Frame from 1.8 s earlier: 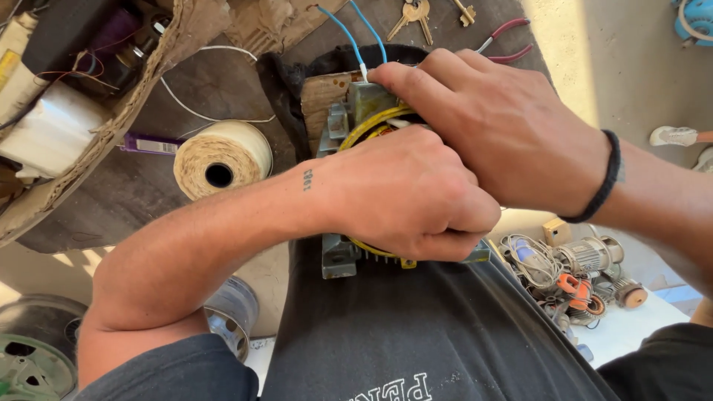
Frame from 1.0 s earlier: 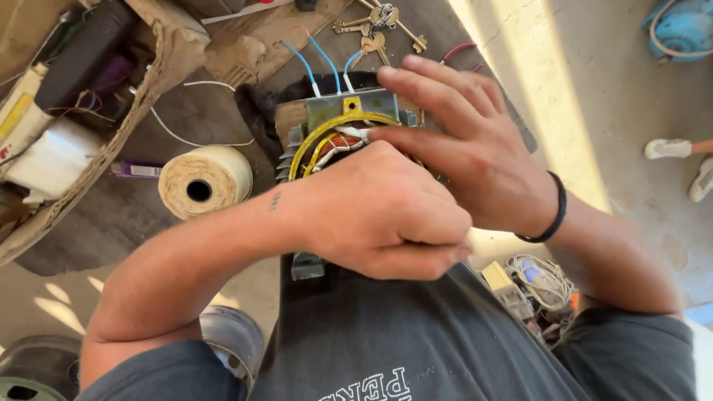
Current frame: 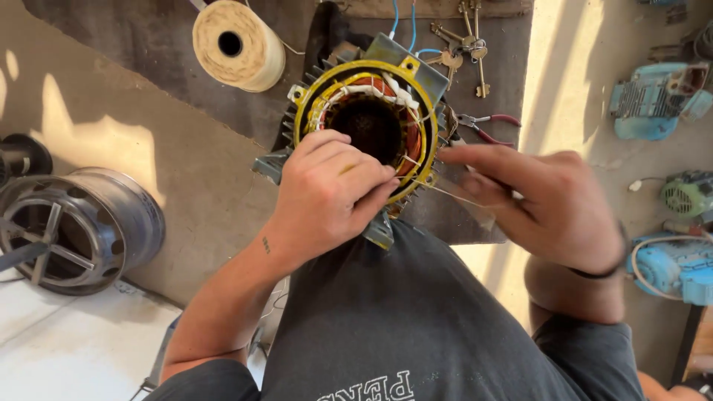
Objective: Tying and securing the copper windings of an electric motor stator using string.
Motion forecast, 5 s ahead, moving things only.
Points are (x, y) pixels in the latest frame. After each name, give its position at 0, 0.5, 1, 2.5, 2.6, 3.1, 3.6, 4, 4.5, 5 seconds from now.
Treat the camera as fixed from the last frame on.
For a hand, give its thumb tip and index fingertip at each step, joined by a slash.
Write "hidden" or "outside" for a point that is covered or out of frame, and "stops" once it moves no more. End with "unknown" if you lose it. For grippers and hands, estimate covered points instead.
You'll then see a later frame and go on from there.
electric motor stator with yellow rim: (365, 131) (348, 125) (355, 121) (359, 115) (361, 116) (363, 113) (358, 112) (371, 128) (369, 170) (354, 117)
length of white binding string: (443, 192) (435, 192) (401, 160) (437, 167) (421, 153) (410, 162) (369, 156) (380, 192) (395, 239) (425, 188)
left hand: (393, 173)/(386, 180) (365, 195)/(375, 171) (359, 174)/(383, 164) (374, 173)/(389, 162) (376, 181)/(391, 164) (370, 170)/(391, 161) (384, 204)/(379, 176) (410, 198)/(389, 172) (384, 250)/(395, 183) (393, 190)/(351, 185)
right hand: (470, 181)/(449, 157) (563, 239)/(566, 208) (420, 154)/(433, 176) (433, 230)/(482, 179) (411, 167)/(462, 160) (421, 161)/(442, 168) (380, 115)/(387, 152) (393, 200)/(405, 208) (430, 241)/(429, 236) (491, 150)/(464, 140)

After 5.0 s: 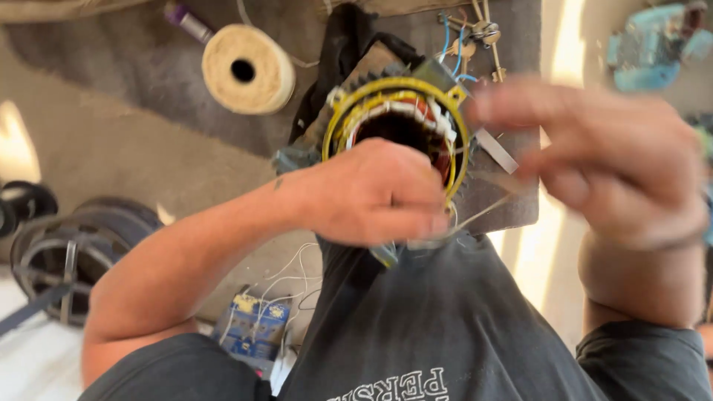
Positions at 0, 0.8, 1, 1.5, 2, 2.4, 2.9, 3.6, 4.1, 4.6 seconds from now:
electric motor stator with yellow rim: (392, 147) (343, 121) (345, 124) (356, 124) (370, 130) (358, 124) (356, 131) (362, 122) (366, 121) (359, 123)
length of white binding string: (479, 214) (415, 169) (416, 167) (413, 167) (392, 146) (390, 130) (441, 244) (359, 241) (393, 195) (392, 188)
left hand: (445, 218)/(396, 213) (406, 183)/(354, 187) (412, 178)/(360, 191) (414, 183)/(362, 193) (394, 162)/(344, 172) (366, 135)/(367, 167) (401, 269)/(408, 246) (376, 195)/(365, 189) (377, 190)/(379, 170) (364, 190)/(368, 187)
right hand: (550, 177)/(513, 162) (387, 131)/(360, 38) (400, 142)/(354, 45) (398, 180)/(396, 113) (410, 198)/(411, 201) (398, 182)/(395, 161) (418, 223)/(409, 215) (394, 292)/(394, 276) (421, 263)/(420, 277) (423, 185)/(404, 178)

